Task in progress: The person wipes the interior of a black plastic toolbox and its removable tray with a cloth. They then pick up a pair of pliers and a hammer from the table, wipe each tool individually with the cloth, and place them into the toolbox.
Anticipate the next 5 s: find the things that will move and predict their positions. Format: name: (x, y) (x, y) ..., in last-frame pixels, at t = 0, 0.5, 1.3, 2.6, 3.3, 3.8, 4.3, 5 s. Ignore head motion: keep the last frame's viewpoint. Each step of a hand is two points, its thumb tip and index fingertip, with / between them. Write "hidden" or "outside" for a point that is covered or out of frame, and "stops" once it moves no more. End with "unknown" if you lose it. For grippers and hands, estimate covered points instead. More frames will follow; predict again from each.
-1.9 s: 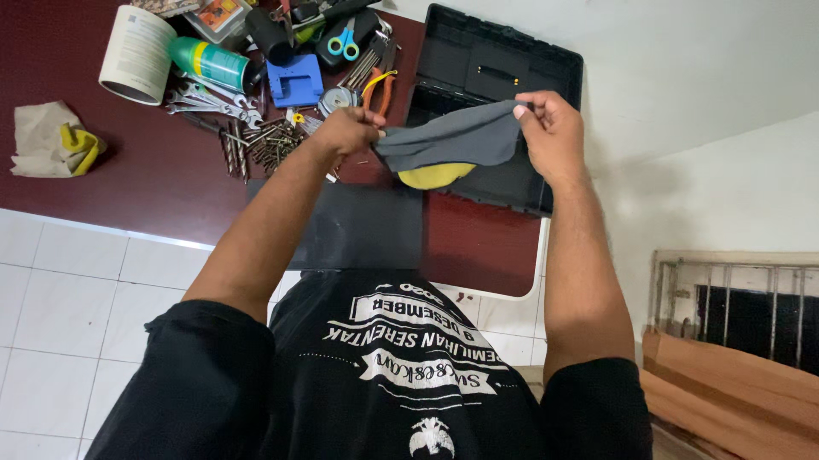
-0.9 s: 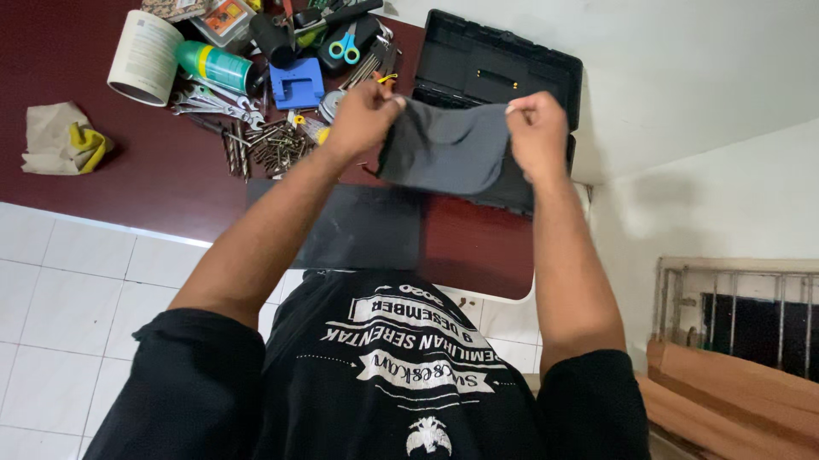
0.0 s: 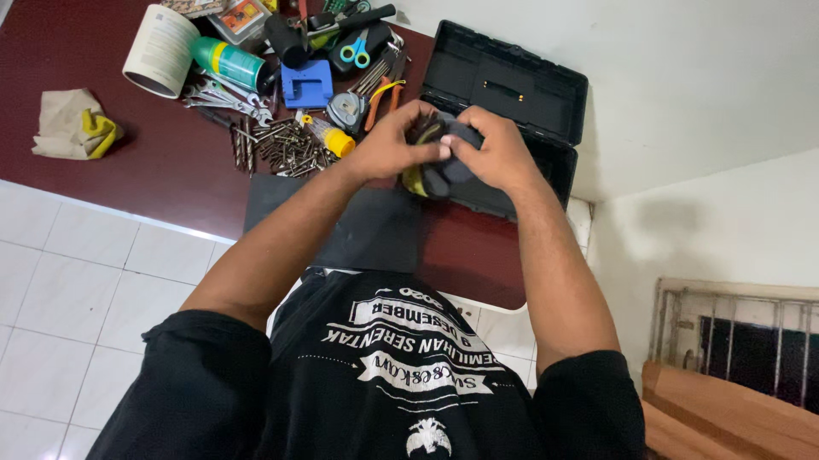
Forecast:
grey and yellow cloth: (438, 160) (466, 158) (425, 135) (441, 101) (460, 110) (462, 115) (463, 113) (464, 98)
orange-handled pliers: (386, 92) (386, 92) (386, 92) (386, 92) (386, 92) (405, 34) outside (441, 25)
left hand: (442, 153)/(440, 125) (426, 167)/(424, 163) (418, 139)/(422, 139) (397, 74)/(389, 48) (419, 72)/(400, 55) (397, 56)/(385, 56) (406, 36)/(401, 23) (435, 70)/(426, 51)
right hand: (448, 141)/(459, 130) (482, 125)/(486, 126) (425, 168)/(431, 143) (443, 101)/(448, 84) (465, 109)/(467, 98) (466, 112)/(467, 103) (466, 109)/(471, 99) (456, 101)/(466, 98)

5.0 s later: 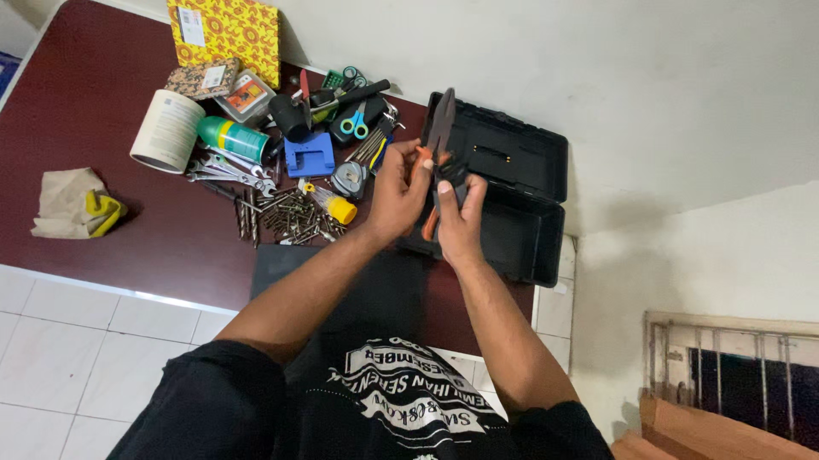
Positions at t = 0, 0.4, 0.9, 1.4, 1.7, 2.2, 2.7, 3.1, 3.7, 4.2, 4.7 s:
grey and yellow cloth: (453, 181) (473, 199) (507, 184) (520, 177) (537, 177) (512, 187) (539, 188) (493, 191) (513, 202) (486, 186) (489, 192)
orange-handled pliers: (435, 153) (457, 180) (470, 200) (473, 197) (469, 192) (470, 197) (461, 207) (447, 208) (443, 194) (451, 181) (459, 166)
left hand: (427, 163)/(417, 145) (448, 188)/(441, 169) (466, 215)/(461, 187) (458, 207)/(475, 228) (459, 209)/(461, 229) (468, 239)/(444, 190) (452, 243)/(436, 196) (440, 242)/(429, 194) (437, 218)/(425, 210) (442, 202)/(442, 199) (451, 207)/(445, 187)
right hand: (445, 185)/(454, 181) (479, 186)/(476, 180) (505, 180)/(508, 170) (525, 168)/(517, 163) (573, 169)/(559, 156) (523, 154)/(529, 151) (549, 169)/(555, 169) (492, 201)/(499, 172) (513, 202)/(527, 184) (471, 198)/(481, 178) (476, 197)/(496, 180)

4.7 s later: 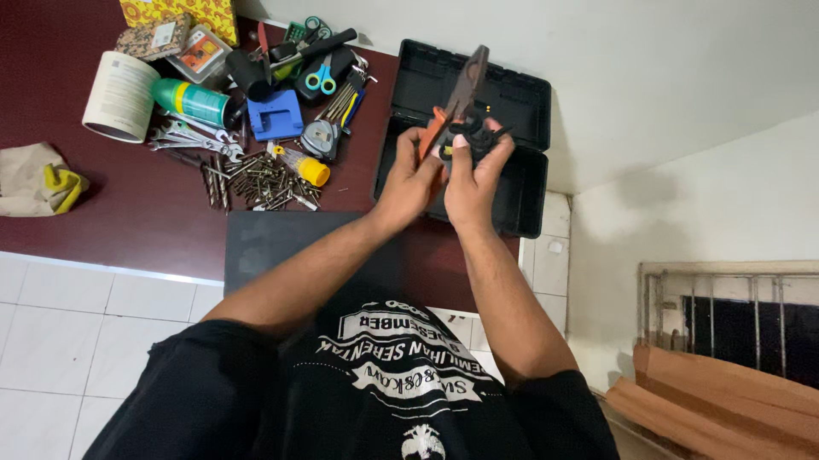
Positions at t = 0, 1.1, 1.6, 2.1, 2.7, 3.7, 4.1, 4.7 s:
grey and yellow cloth: (473, 138) (430, 189) (458, 156) (452, 156) (429, 193) (462, 142) (460, 144) (440, 182)
orange-handled pliers: (447, 118) (426, 113) (445, 119) (442, 121) (418, 128) (433, 163) (424, 178) (401, 173)
left hand: (436, 158)/(429, 138) (427, 114)/(441, 113) (423, 116)/(457, 121) (419, 118)/(454, 120) (435, 133)/(434, 125) (433, 185)/(416, 154) (418, 197)/(410, 165) (412, 180)/(420, 170)
right hand: (460, 144)/(481, 125) (424, 200)/(437, 179) (445, 156)/(453, 140) (458, 146)/(450, 132) (423, 188)/(431, 178) (456, 134)/(465, 130) (450, 146)/(468, 137) (441, 182)/(440, 172)

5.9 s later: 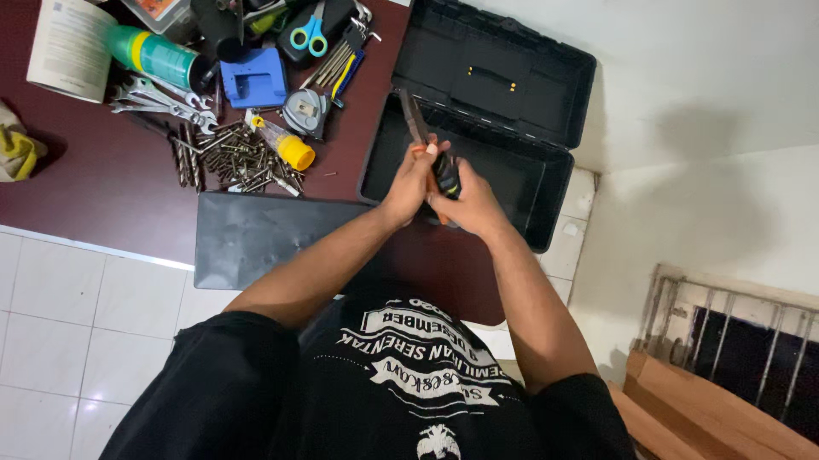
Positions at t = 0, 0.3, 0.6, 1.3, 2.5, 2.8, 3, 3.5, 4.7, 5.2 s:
grey and yellow cloth: (448, 176) (468, 168) (468, 161) (464, 144) (475, 141) (498, 164) (507, 139) (499, 150) (467, 166) (445, 130)
orange-handled pliers: (424, 151) (442, 144) (443, 138) (437, 124) (449, 120) (451, 119) (451, 117) (450, 118) (450, 121) (445, 108)
left hand: (430, 148)/(435, 139) (442, 173)/(431, 175) (401, 144)/(398, 111) (398, 151)/(402, 127) (423, 151)/(439, 122) (420, 151)/(437, 120) (426, 142)/(435, 115) (425, 136)/(432, 116) (421, 138)/(429, 122) (423, 140)/(428, 128)
right hand: (430, 199)/(447, 168) (455, 196)/(467, 166) (460, 189)/(471, 150) (460, 167)/(465, 122) (474, 168)/(469, 143) (498, 168)/(501, 149) (496, 148)/(513, 132) (483, 166)/(481, 143) (472, 177)/(474, 157) (449, 145)/(448, 121)

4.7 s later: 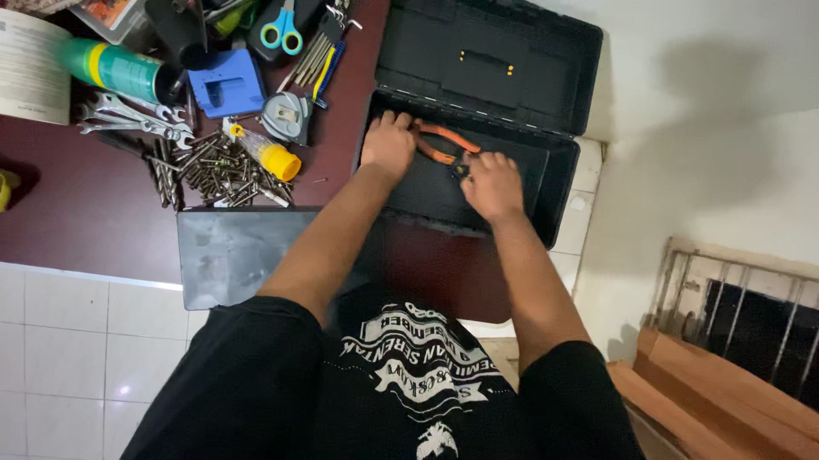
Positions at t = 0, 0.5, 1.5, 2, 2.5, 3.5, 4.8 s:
grey and yellow cloth: (462, 169) (435, 131) (475, 166) (444, 164) (382, 143) (346, 98) (447, 126)
orange-handled pliers: (435, 139) (426, 129) (421, 147) (364, 225) stops
black rubber mallet: (207, 20) (207, 20) (207, 20) (207, 20) (207, 20) (285, 13) (406, 149)
left hand: (408, 138)/(417, 119) (411, 141)/(417, 126) (401, 149)/(400, 112) (264, 108)/(259, 102) (282, 108)/(266, 90) (284, 75)/outside (393, 225)/(369, 165)
right hand: (467, 181)/(469, 159) (441, 147)/(438, 120) (479, 178)/(481, 158) (452, 156)/(456, 136) (387, 131)/(387, 112) (352, 80)/(355, 66) (474, 89)/(449, 90)

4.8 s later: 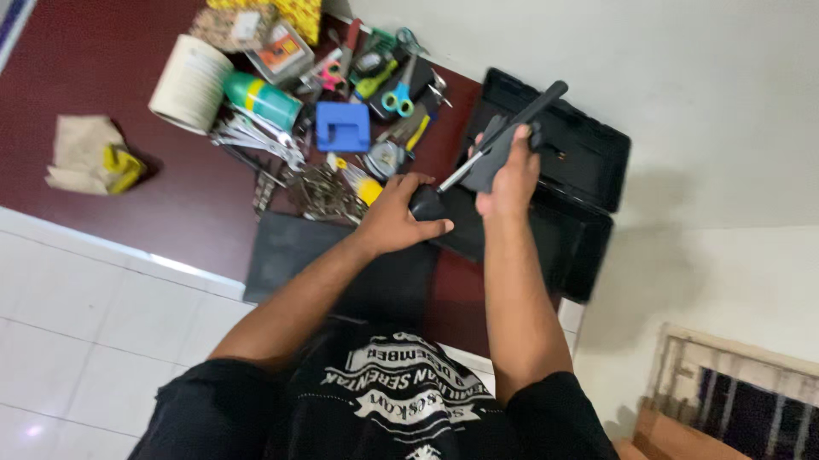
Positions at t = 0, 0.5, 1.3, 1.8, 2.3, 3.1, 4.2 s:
grey and yellow cloth: (496, 156) (548, 218) (552, 214) (556, 223) (497, 224) (438, 271) (441, 246)
black rubber mallet: (463, 170) (522, 265) (475, 292) (482, 276) (475, 269) (420, 232) (421, 214)
left hand: (448, 229)/(431, 180) (481, 259)/(491, 251) (414, 242)/(450, 272) (420, 225)/(449, 241) (418, 221)/(452, 226) (407, 184)/(408, 182) (403, 185)/(393, 173)
right hand: (524, 129)/(501, 128) (577, 195)/(541, 188) (589, 195)/(557, 182) (584, 207)/(553, 203) (513, 201)/(492, 208) (414, 280)/(439, 262) (462, 244)/(460, 218)

